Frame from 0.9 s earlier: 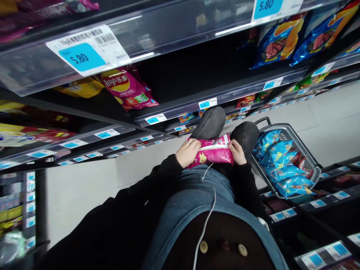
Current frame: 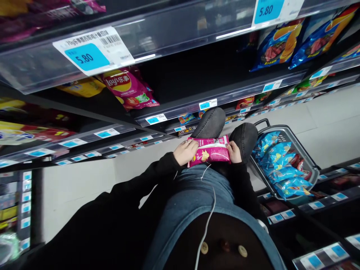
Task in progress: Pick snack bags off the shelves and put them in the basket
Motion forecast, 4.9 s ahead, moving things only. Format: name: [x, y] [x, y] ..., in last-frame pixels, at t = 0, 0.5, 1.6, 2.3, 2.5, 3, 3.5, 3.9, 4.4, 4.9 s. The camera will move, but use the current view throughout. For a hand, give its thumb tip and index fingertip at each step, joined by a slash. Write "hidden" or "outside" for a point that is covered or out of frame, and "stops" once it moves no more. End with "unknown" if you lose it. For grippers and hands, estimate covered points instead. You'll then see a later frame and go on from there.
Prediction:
pink Lay's chip bag: [210, 151] [210, 150] [209, 145] [209, 145] [213, 145] [231, 141] [237, 139] [234, 135] [226, 137] [240, 143]
left hand: [197, 149]/[198, 147] [192, 147]/[190, 144] [193, 141]/[195, 140] [194, 138]/[192, 139] [196, 139]/[194, 138] [200, 127]/[195, 126] [210, 117]/[211, 114] [219, 112]/[217, 115] [222, 114]/[219, 117] [248, 121]/[245, 120]
right hand: [227, 144]/[227, 148] [226, 144]/[228, 149] [228, 141]/[228, 144] [229, 140]/[229, 144] [236, 142]/[234, 146] [271, 157]/[269, 159] [300, 174]/[295, 169] [270, 158]/[273, 151] [273, 165]/[269, 167] [287, 172]/[289, 166]

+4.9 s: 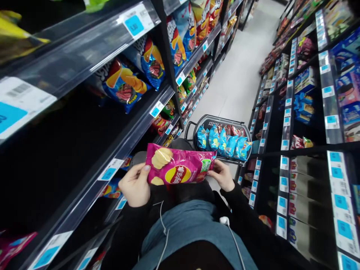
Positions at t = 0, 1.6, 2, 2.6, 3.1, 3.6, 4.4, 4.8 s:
pink Lay's chip bag: [180, 167] [231, 142] [234, 143] [234, 143] [234, 143] [234, 143] [230, 141] [230, 142]
pink Lay's chip bag: [12, 250] [12, 250] [12, 250] outside outside [145, 183] [178, 176] [181, 178]
left hand: [148, 165]/[148, 163] [169, 178]/[171, 175] [140, 182]/[143, 177] outside outside unknown
right hand: [208, 172]/[209, 164] [235, 141]/[238, 141] [237, 147]/[242, 147] [174, 186]/[175, 184] [174, 187]/[175, 185] [157, 227]/[156, 200] [228, 148]/[241, 146] [229, 145]/[239, 144]

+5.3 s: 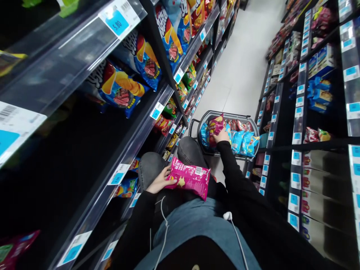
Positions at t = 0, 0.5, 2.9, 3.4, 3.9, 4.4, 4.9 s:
pink Lay's chip bag: [215, 128] [212, 131] [210, 133] [212, 133] [212, 136] [213, 134] [213, 137]
left hand: [176, 180]/[173, 166] [179, 180]/[178, 167] [214, 143]/[214, 135] [216, 142]/[217, 133] [215, 129]/[212, 121] unknown

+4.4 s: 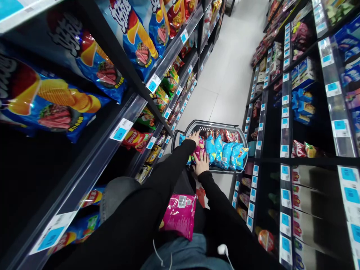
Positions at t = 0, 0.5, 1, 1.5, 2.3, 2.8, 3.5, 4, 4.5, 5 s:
pink Lay's chip bag: [177, 214] [177, 214] [172, 214] [157, 236] [140, 269] [136, 261] [138, 258] [143, 259] [140, 268] outside
right hand: [194, 166]/[194, 153] [199, 175]/[199, 168] [160, 224]/[158, 212] [158, 253]/[158, 247] outside [157, 253]/[149, 238] [142, 266]/[145, 239] [137, 269]/[147, 238] outside/[141, 258] outside

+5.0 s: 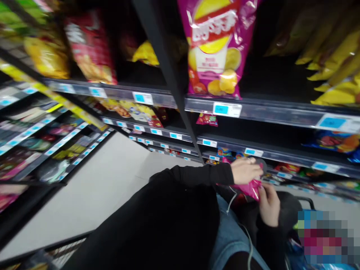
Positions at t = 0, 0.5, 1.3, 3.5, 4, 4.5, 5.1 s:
pink Lay's chip bag: [246, 184] [239, 177] [243, 181] [241, 183] [242, 182] [243, 182] [258, 195]
left hand: [257, 175]/[255, 174] [252, 175]/[251, 174] [251, 180]/[248, 179] [234, 171]/[234, 171] [231, 167]/[233, 168] [233, 170]/[232, 172] [240, 179]/[230, 179]
right hand: [259, 186]/[256, 185] [257, 179]/[253, 177] [263, 184]/[258, 185] [259, 188]/[256, 192] unknown

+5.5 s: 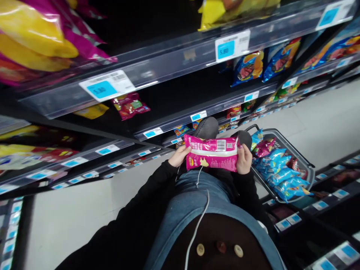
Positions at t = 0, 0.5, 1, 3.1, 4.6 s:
pink Lay's chip bag: [211, 154] [218, 151] [240, 155] [280, 146] [280, 156]
left hand: [191, 147]/[197, 147] [196, 133]/[193, 137] [219, 126]/[213, 133] [213, 144]/[212, 145] unknown
right hand: [240, 146]/[240, 156] [239, 172]/[236, 173] [255, 174]/[248, 168] [273, 148]/[281, 151] [226, 152]/[231, 146]

